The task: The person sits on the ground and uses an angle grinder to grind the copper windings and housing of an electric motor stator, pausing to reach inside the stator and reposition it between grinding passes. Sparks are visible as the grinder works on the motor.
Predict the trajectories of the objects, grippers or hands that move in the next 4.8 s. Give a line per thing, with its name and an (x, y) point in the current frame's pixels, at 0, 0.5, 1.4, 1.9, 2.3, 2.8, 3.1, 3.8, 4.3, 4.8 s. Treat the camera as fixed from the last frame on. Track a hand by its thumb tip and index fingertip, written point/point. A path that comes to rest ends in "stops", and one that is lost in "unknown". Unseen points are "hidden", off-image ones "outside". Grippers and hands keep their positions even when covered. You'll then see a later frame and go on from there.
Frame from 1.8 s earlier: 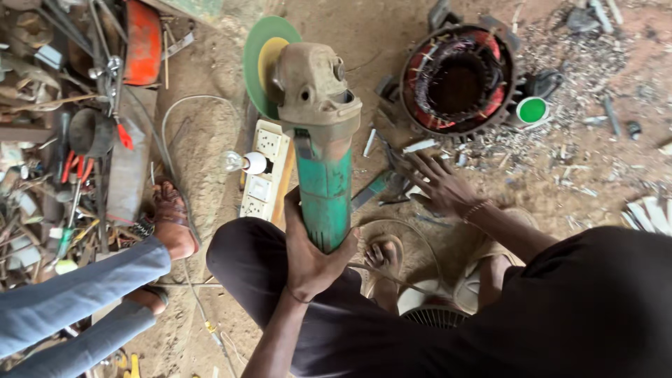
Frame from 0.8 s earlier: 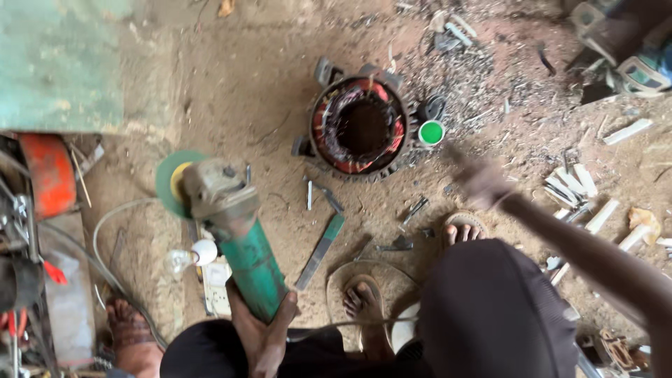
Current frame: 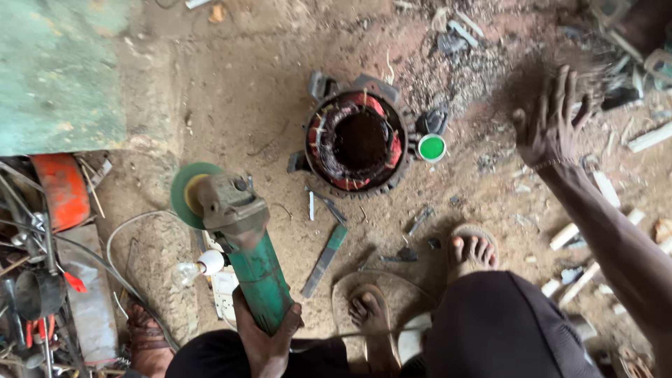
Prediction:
green angle grinder: (248, 249) (232, 290) (236, 342) (233, 333) (213, 317) (215, 277) (229, 254) (147, 211) (137, 186) (132, 162)
thin flat wooden stick: (583, 280) (583, 280) (583, 280) (583, 280) (583, 280) (583, 280) (445, 315) hidden hidden (336, 114)
left hand: (294, 306)/(255, 278) (272, 345)/(243, 319) outside/(253, 370) outside/(251, 363) (250, 356)/(239, 334) (250, 318)/(236, 292) (261, 303)/(237, 275) (179, 256)/(171, 233) (168, 236)/(160, 211) (161, 213)/(156, 191)
right hand: (502, 116)/(505, 86) (413, 157)/(396, 125) (426, 252)/(425, 235) (484, 291)/(496, 277) (626, 303)/(656, 299) (464, 310)/(474, 314) (490, 278)/(486, 279) (428, 159)/(431, 167) (403, 148)/(404, 143) (390, 109)/(393, 130)

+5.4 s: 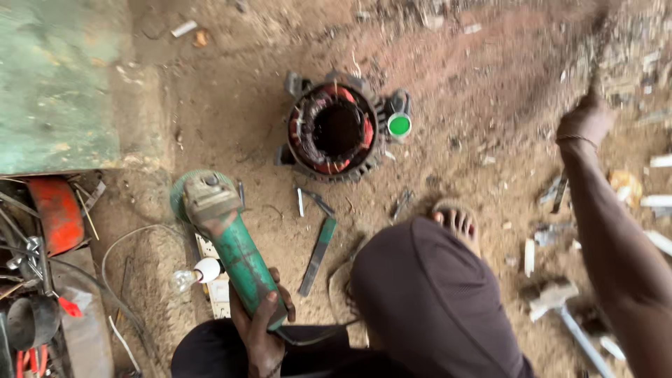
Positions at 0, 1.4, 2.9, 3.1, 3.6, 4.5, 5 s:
green angle grinder: (229, 233) (228, 242) (325, 221) (353, 211) (379, 206) (393, 162) (427, 160)
motor stator with copper windings: (335, 129) (335, 129) (335, 129) (335, 129) (335, 129) (335, 129) (313, 134)
left hand: (272, 289)/(251, 260) (263, 297)/(245, 267) (353, 272)/(319, 234) (370, 267)/(334, 230) (395, 270)/(348, 232) (305, 150)/(293, 135) (316, 157)/(307, 134)
right hand: (545, 101)/(539, 110) (555, 188)/(560, 190) (331, 228)/(320, 202) (366, 218)/(351, 195) (401, 205)/(376, 193) (395, 157)/(395, 152) (433, 152)/(425, 150)

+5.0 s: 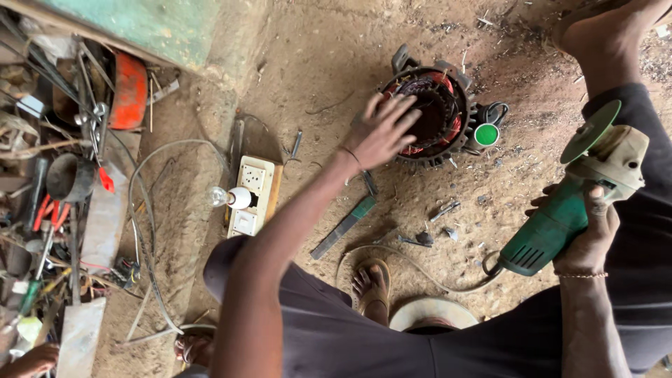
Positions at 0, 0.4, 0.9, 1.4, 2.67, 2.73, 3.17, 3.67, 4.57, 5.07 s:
green angle grinder: (574, 197) (562, 194) (556, 207) (549, 224) hidden hidden (557, 179) (541, 207) (530, 203) (540, 204)
left hand: (416, 141)/(416, 112) (450, 154)/(472, 128) (460, 151)/(478, 131) (446, 134)/(432, 105) (395, 58)/(393, 38) (399, 51)/(391, 35) (402, 78)/(394, 49) (426, 42)/(429, 36) (408, 89)/(400, 45) (408, 83)/(414, 46)
right hand: (600, 191)/(571, 185) (588, 190)/(561, 184) (577, 203)/(554, 196) (568, 221)/(550, 208) outside outside outside (608, 90)/(595, 78) (536, 193)/(532, 184) (546, 198)/(542, 190)

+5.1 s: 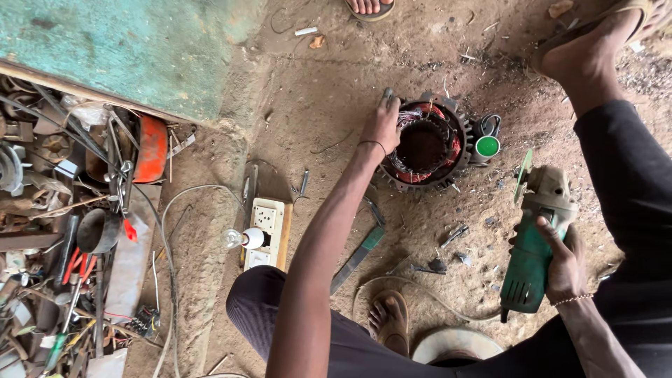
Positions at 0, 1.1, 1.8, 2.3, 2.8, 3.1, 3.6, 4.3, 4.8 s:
green angle grinder: (539, 229) (546, 252) (474, 216) (431, 188) (421, 191) (420, 192) (417, 194) (418, 199) (413, 197)
left hand: (398, 124)/(398, 91) (428, 200)/(410, 182) (538, 302)/(485, 232) (494, 236)/(453, 202) (480, 237)/(448, 204) (478, 238)/(445, 205) (475, 237)/(445, 206) (475, 243)/(444, 211) (475, 243)/(440, 206)
right hand: (543, 222)/(540, 214) (546, 252)/(549, 232) (442, 223)/(482, 200) (394, 200)/(428, 167) (384, 202)/(421, 173) (386, 204)/(422, 176) (382, 207)/(414, 160) (379, 213)/(415, 186) (380, 207)/(414, 188)

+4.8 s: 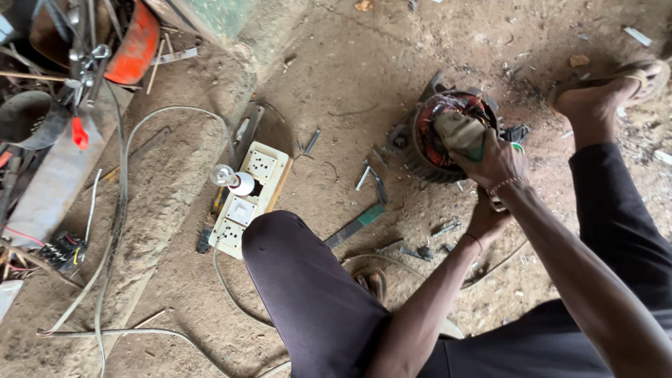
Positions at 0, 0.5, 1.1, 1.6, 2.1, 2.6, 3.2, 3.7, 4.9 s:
green angle grinder: (476, 152) (472, 151) (466, 150) (457, 145) (453, 144) (454, 143) (445, 141) (434, 141) (413, 149)
left hand: (528, 204)/(487, 171) (534, 195)/(509, 169) (528, 196)/(506, 170) (513, 184)/(502, 168) (514, 187)/(497, 166) (515, 185)/(494, 164) (504, 179)/(487, 159) (496, 181)/(478, 161) (441, 192)/(434, 172)
right hand: (448, 152)/(486, 141) (444, 153)/(481, 140) (439, 152)/(474, 139) (429, 148)/(462, 132) (427, 146)/(459, 131) (428, 147)/(460, 128) (419, 146)/(450, 123) (408, 145)/(433, 112) (382, 142)/(425, 132)

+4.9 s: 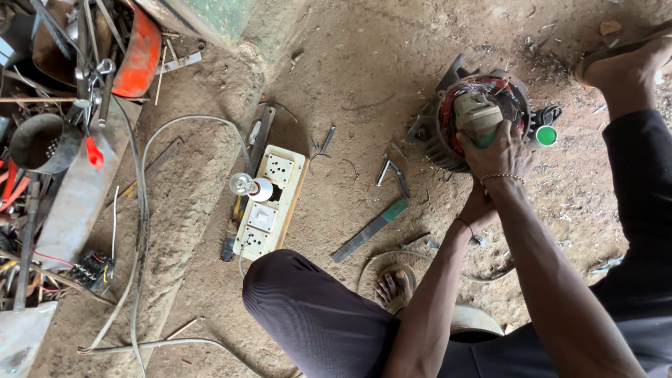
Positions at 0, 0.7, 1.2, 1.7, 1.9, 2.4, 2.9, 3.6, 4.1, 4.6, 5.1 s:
green angle grinder: (483, 141) (479, 134) (478, 128) (468, 131) (477, 137) (536, 155) (559, 160) (608, 179) (611, 184) (594, 183) (590, 185)
left hand: (518, 185)/(502, 162) (502, 183)/(490, 158) (473, 173)/(462, 154) (471, 180)/(463, 170) (489, 185)/(483, 176) (572, 182)/(576, 182) (585, 241)/(546, 188) (477, 82)/(483, 57) (474, 68)/(474, 63) (478, 96)/(486, 56) (502, 124)/(493, 109)
right hand: (452, 137)/(500, 122) (458, 121)/(508, 120) (470, 103)/(516, 111) (462, 105)/(506, 113) (461, 119)/(517, 118) (509, 152)/(550, 124) (539, 155)/(580, 137) (603, 174)/(614, 165) (605, 175)/(615, 167) (588, 174)/(601, 167) (581, 176)/(595, 170)

